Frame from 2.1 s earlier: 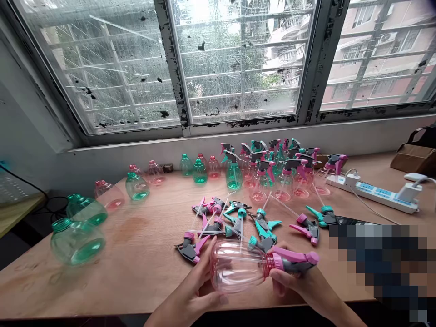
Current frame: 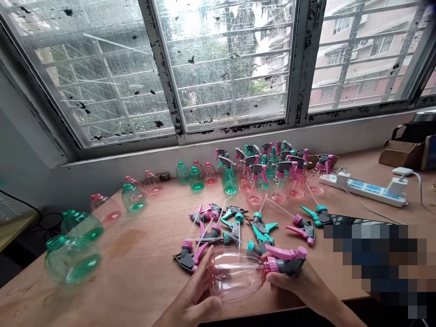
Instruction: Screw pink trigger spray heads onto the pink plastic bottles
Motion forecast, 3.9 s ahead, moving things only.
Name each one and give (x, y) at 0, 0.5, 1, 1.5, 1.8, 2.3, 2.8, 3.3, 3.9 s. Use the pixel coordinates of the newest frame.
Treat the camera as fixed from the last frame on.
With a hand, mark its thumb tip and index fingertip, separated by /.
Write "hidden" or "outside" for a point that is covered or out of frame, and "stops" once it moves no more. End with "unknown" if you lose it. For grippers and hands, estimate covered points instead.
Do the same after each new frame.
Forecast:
clear pink plastic bottle: (236, 274) (236, 275) (237, 282) (236, 284) (238, 279) (237, 284) (235, 280) (232, 292) (243, 276)
pink and grey trigger spray head: (287, 263) (288, 262) (289, 264) (290, 269) (290, 264) (290, 274) (291, 280) (292, 291) (295, 260)
left hand: (217, 301)/(214, 247) (216, 301)/(209, 243) (216, 314)/(211, 249) (216, 315)/(212, 247) (224, 318)/(213, 249) (225, 317)/(213, 246) (222, 317)/(214, 246) outside/(223, 260) outside/(222, 247)
right hand: (265, 274)/(263, 271) (265, 273)/(269, 275) (268, 275)/(268, 273) (267, 283)/(266, 271) (268, 274)/(269, 278) (269, 280)/(272, 296) (267, 288)/(271, 294) (271, 305)/(262, 274) (277, 266)/(274, 257)

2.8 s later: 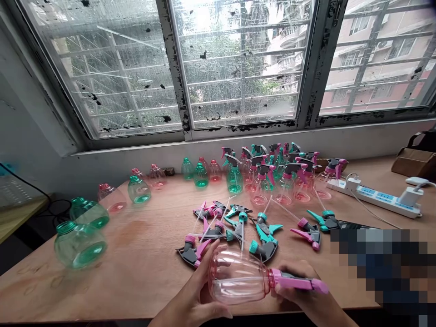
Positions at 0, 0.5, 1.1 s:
clear pink plastic bottle: (238, 276) (235, 288) (247, 274)
pink and grey trigger spray head: (296, 282) (296, 292) (302, 262)
left hand: (224, 311)/(218, 241) outside/(226, 256) (241, 324)/(226, 243)
right hand: (270, 287)/(273, 293) (274, 304)/(265, 273) (283, 266)/(279, 257)

